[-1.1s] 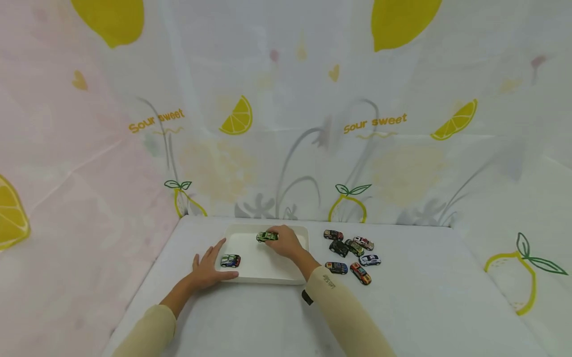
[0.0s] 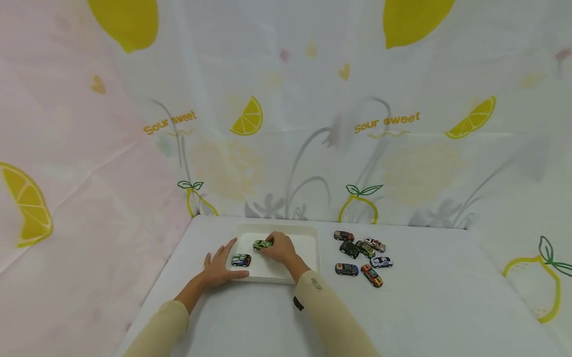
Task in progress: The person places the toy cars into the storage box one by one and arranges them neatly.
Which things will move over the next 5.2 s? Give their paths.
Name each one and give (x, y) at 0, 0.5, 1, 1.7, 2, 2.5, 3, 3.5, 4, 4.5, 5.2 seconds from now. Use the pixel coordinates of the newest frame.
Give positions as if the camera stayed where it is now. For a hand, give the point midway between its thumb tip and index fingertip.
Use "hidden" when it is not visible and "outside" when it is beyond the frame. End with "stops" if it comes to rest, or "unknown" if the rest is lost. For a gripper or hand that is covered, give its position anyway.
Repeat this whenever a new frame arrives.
bright green toy car: (263, 245) (259, 244) (254, 245) (250, 246) stops

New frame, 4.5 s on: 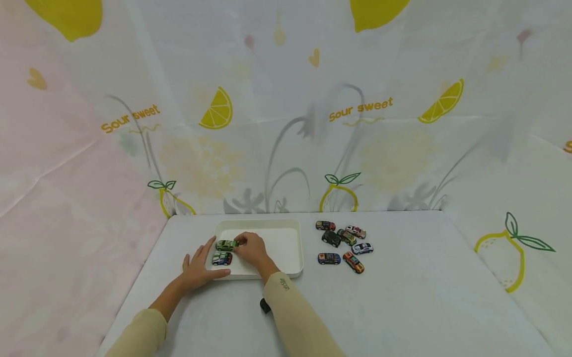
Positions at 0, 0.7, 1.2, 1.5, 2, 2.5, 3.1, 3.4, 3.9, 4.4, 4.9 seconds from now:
right hand: (228, 246) (229, 246) (229, 246) (228, 245) (228, 245) (228, 244) (236, 227) (260, 219) (310, 215) (361, 215) (351, 223)

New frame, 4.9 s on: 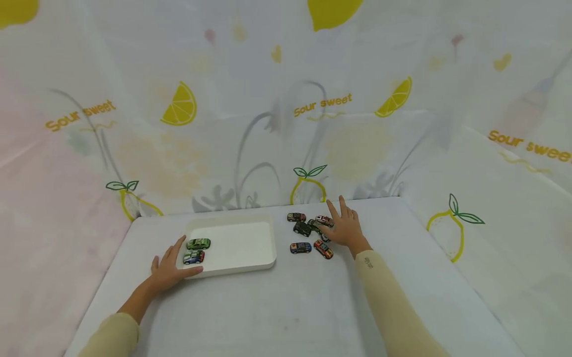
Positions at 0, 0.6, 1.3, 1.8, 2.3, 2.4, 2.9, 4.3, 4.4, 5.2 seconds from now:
olive green and black toy car: (316, 226) (316, 225) (315, 225) (314, 226) (314, 227) (314, 226) (314, 227) (310, 214) (306, 213) (271, 213)
right hand: (320, 214) (310, 225) (309, 227) (309, 229) (309, 228) (309, 229) (310, 230) (305, 215) (302, 214) (266, 213)

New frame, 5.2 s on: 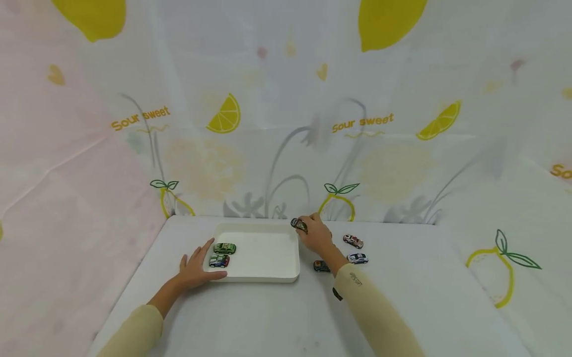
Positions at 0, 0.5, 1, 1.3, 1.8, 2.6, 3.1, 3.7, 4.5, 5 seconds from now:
olive green and black toy car: (299, 225) (281, 225) (268, 229) (260, 231) (253, 233) (243, 238) (237, 238) (232, 238) stops
right hand: (294, 224) (275, 224) (260, 230) (253, 234) (246, 237) (240, 241) (236, 240) (233, 239) (228, 239) (229, 237)

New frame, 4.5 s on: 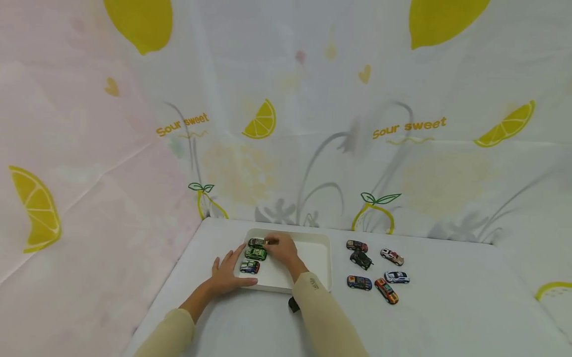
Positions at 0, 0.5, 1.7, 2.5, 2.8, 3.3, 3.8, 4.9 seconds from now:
right hand: (259, 244) (259, 242) (261, 243) (314, 216) (339, 219) (376, 227) (393, 237) (362, 250)

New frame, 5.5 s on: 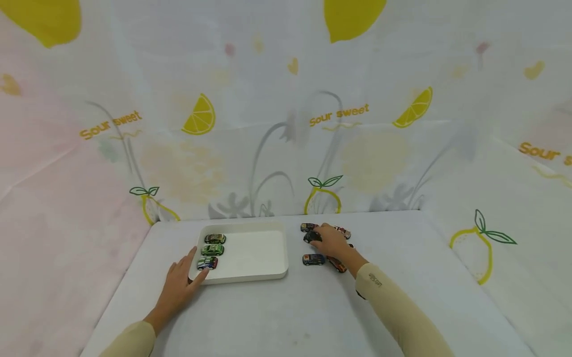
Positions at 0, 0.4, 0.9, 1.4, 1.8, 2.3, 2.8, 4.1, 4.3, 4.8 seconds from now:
dark green toy military vehicle: (313, 237) (307, 241) (305, 241) (304, 243) (301, 239) (297, 227) (281, 231) (233, 258) stops
right hand: (307, 238) (304, 242) (296, 243) (297, 247) (294, 241) (289, 226) (271, 231) (225, 262) stops

